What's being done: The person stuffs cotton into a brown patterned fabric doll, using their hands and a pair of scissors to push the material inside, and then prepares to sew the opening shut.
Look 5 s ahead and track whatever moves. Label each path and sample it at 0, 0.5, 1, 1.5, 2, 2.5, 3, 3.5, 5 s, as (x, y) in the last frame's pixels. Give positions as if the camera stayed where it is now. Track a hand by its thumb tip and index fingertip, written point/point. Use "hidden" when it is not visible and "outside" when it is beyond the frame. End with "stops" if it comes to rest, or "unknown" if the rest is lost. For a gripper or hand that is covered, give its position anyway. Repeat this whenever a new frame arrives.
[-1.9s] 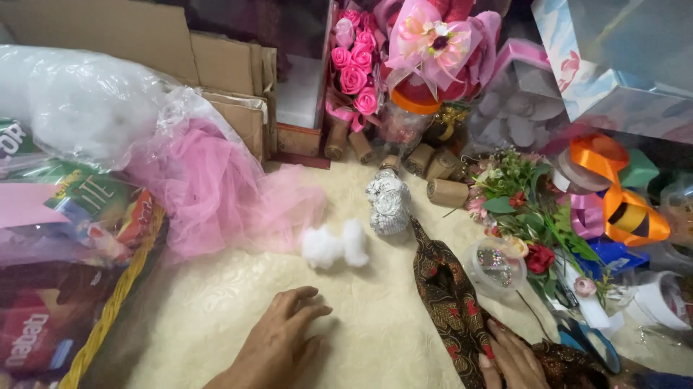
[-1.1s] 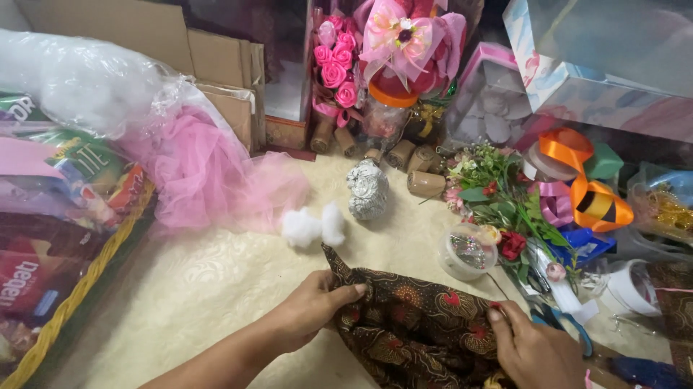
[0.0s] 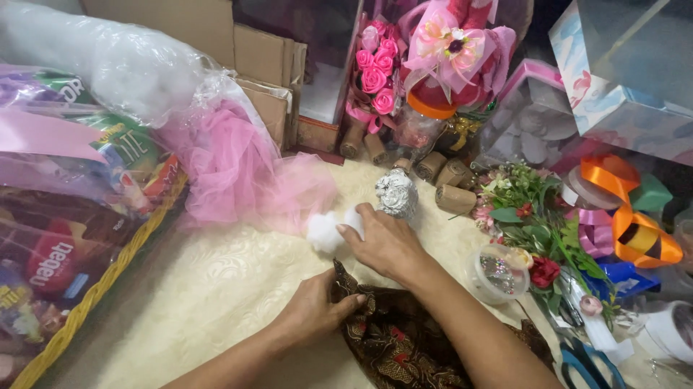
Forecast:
brown patterned fabric doll: (403, 340) (407, 341) (407, 359) (459, 335) (469, 325) (453, 334) (448, 336) (455, 338) (455, 338)
white cotton wad: (330, 229) (366, 225) (398, 298) (373, 318) (373, 303) (370, 294) (370, 299) (365, 302) (356, 303)
left hand: (362, 296)/(352, 288) (357, 290)/(337, 272) (371, 336)/(362, 294) (360, 304)/(353, 310) (342, 308)/(347, 309) (348, 315)/(353, 310) (354, 313)/(354, 311) (347, 312)/(354, 305) (340, 314)/(353, 305)
right hand: (339, 225)/(358, 214) (387, 230)/(380, 214) (424, 319)/(419, 311) (388, 357)/(379, 333) (398, 339)/(400, 334) (354, 370)/(358, 337) (352, 388)/(357, 338) (380, 340)/(385, 310) (375, 335)/(380, 319)

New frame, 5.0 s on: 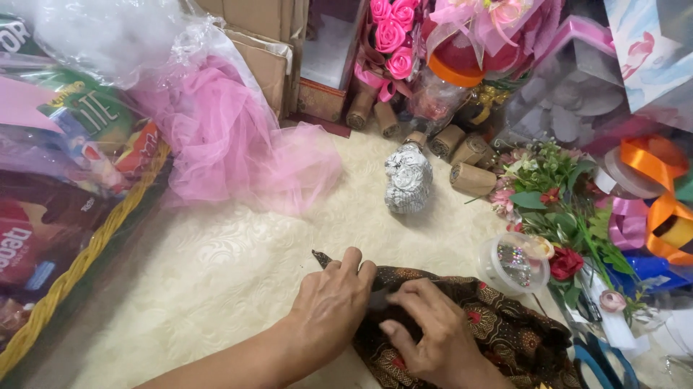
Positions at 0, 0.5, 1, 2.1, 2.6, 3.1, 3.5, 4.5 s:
brown patterned fabric doll: (473, 324) (471, 321) (469, 323) (466, 322) (489, 329) (484, 330) (478, 332) (498, 334)
left hand: (346, 292)/(361, 283) (362, 322)/(364, 291) (359, 287)/(356, 285) (365, 300)/(360, 292) (362, 289)/(363, 284) (358, 310)/(360, 311) (370, 309)/(344, 288) (384, 329)/(397, 278)
right hand: (386, 320)/(391, 301) (360, 337)/(384, 309) (374, 361)/(367, 329) (383, 313)/(379, 300) (399, 288)/(403, 253) (396, 300)/(392, 276) (397, 298)/(394, 278) (392, 309)/(396, 285)

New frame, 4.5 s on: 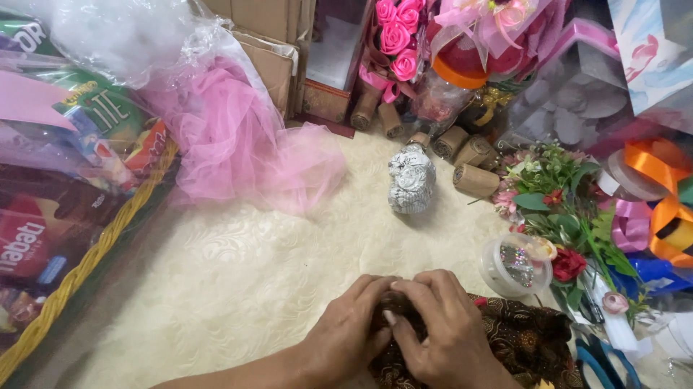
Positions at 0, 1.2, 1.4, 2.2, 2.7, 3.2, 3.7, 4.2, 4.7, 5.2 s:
left hand: (385, 331)/(399, 280) (390, 310)/(400, 287) (382, 298)/(393, 284) (378, 308)/(388, 293) (375, 295)/(377, 275) (379, 298)/(381, 282) (379, 324)/(397, 269) (391, 321)/(400, 268) (381, 321)/(394, 295) (389, 326)/(387, 305)
right hand: (394, 310)/(398, 286) (413, 310)/(401, 275) (412, 312)/(403, 282) (410, 300)/(412, 305) (400, 322)/(394, 307) (374, 337)/(390, 312) (403, 325)/(399, 309) (386, 334)/(391, 307) (393, 336)/(392, 305) (402, 340)/(410, 342)

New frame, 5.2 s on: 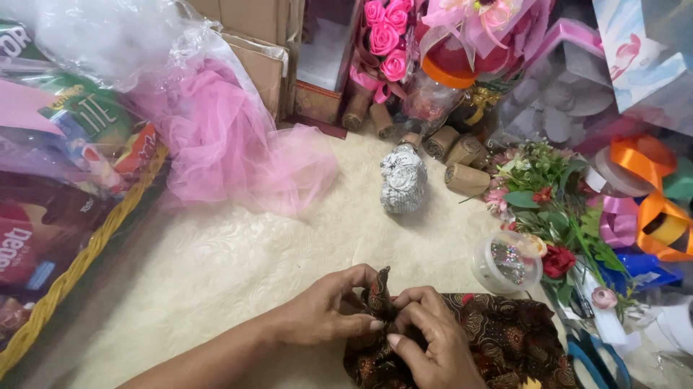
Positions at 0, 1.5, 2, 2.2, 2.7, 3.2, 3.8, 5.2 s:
brown patterned fabric doll: (482, 338) (404, 362) (422, 352) (395, 356) (372, 349) (362, 342) (373, 341) (352, 343)
white cotton wad: hidden (420, 326) (381, 251) stops
left hand: (380, 323)/(379, 302) (365, 307)/(377, 291) (363, 310)/(371, 301) (369, 315)/(383, 306) (357, 313)/(372, 282) (346, 318)/(350, 287) (349, 320)/(354, 303) (354, 300)/(353, 294)
right hand: (394, 337)/(402, 338) (442, 332)/(445, 330) (468, 388)/(464, 347) outside/(448, 349) (388, 322)/(383, 310) (378, 319)/(371, 314) (392, 314)/(381, 307) (370, 325)/(360, 302)

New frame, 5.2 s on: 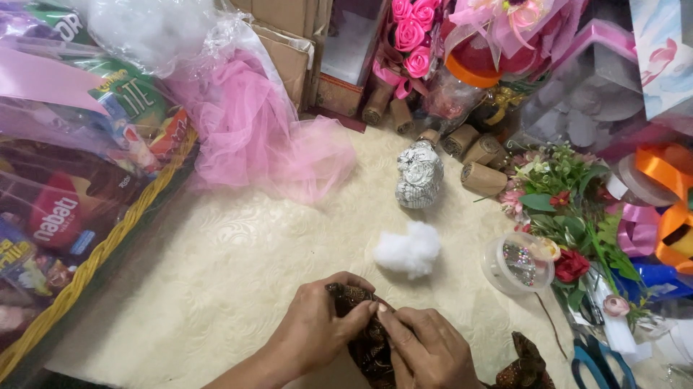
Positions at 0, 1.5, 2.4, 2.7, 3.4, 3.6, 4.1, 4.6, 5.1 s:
brown patterned fabric doll: (372, 348) (391, 344) (403, 368) (413, 366) (410, 345) (414, 342) (404, 341) (403, 343) (405, 348)
left hand: (375, 304)/(374, 297) (384, 299)/(378, 290) (398, 368)/(396, 342) (405, 353)/(395, 343) (387, 339)/(374, 343) (395, 355)/(380, 371) (384, 343)/(372, 335) (399, 352)/(382, 358) (393, 324)/(390, 305)
right hand: (392, 332)/(383, 307) (428, 354)/(413, 339) (413, 343)/(417, 337) (427, 345)/(422, 326) (418, 312)/(403, 300) (422, 298)/(413, 295) (413, 316)/(404, 312) (406, 314)/(394, 309) (409, 310)/(395, 308)

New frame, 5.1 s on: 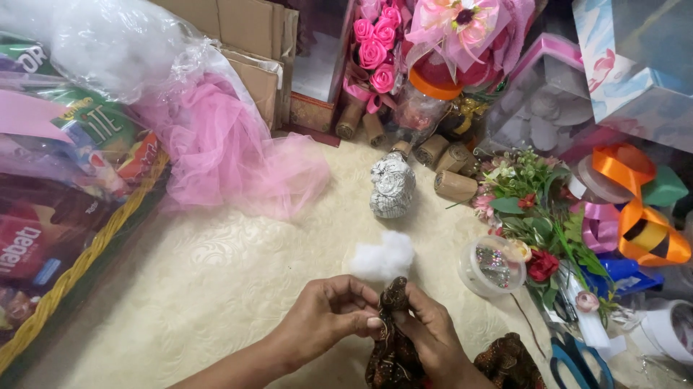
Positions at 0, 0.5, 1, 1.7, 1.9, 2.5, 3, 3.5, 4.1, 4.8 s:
brown patterned fabric doll: (393, 346) (393, 344) (387, 343) (392, 340) (394, 339) (407, 352) (410, 364) (404, 351) (409, 352) (419, 351)
left hand: (381, 324)/(377, 306) (395, 313)/(378, 304) (390, 312)/(395, 287) (393, 307)/(396, 291) (385, 302)/(393, 285) (395, 316)/(407, 298) (403, 314)/(412, 303) (406, 325)/(410, 304) (416, 329)/(427, 330) (405, 325)/(414, 337)
right hand: (394, 309)/(382, 309) (391, 307)/(378, 311) (393, 302)/(380, 296) (404, 306)/(391, 302) (408, 306)/(391, 293) (419, 327)/(428, 335) (409, 320)/(405, 326) (407, 312)/(414, 326) (423, 319)/(420, 318) (428, 328)/(426, 329)

